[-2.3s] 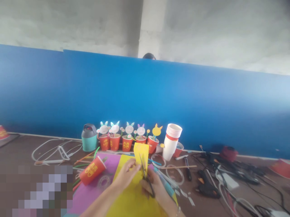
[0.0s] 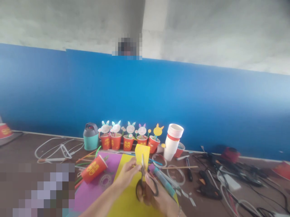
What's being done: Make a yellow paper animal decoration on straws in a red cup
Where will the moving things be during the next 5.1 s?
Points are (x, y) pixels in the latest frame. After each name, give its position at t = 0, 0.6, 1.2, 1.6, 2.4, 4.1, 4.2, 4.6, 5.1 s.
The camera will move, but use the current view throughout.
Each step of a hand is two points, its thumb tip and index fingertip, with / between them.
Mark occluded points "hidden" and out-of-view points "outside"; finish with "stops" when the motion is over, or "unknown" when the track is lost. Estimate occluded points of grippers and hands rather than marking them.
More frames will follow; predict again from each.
yellow paper scrap with holes: (142, 157) (143, 159) (144, 158) (144, 158) (145, 158) (147, 163) (147, 163) (148, 165) (148, 172)
left hand: (143, 165)/(141, 171) (143, 168)/(141, 173) (143, 169)/(143, 172) (142, 169)/(144, 172) (143, 169)/(145, 170) (140, 169)/(134, 173) (140, 169)/(133, 173) (138, 168)/(133, 171) (137, 166)/(133, 170)
right hand: (145, 174)/(136, 174) (140, 178)/(140, 188) (141, 180)/(137, 183) (140, 181)/(137, 182) (141, 181)/(140, 182) (141, 182)/(142, 185) (142, 180)/(143, 186) (142, 183)/(144, 187) unknown

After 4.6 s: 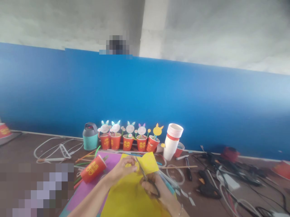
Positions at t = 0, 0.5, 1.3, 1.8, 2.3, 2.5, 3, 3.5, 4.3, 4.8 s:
yellow paper scrap with holes: (147, 165) (147, 173) stops

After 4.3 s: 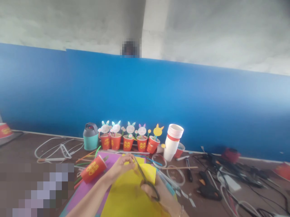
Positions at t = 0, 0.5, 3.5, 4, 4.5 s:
black-handled scissors: (145, 178) (145, 179) hidden (158, 169) (155, 169)
yellow paper scrap with holes: (148, 173) (148, 173) (148, 173) (147, 164) (144, 169)
small yellow paper cutout: (135, 163) (134, 163) (133, 170) hidden hidden
left hand: (137, 165)/(133, 169) (136, 165)/(132, 169) (134, 168)/(130, 170) (139, 164)/(135, 170) (144, 175)/(141, 174)

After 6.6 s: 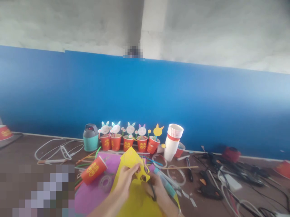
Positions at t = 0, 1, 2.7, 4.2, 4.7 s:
yellow paper scrap with holes: (135, 164) (134, 163) (133, 164) hidden (142, 156)

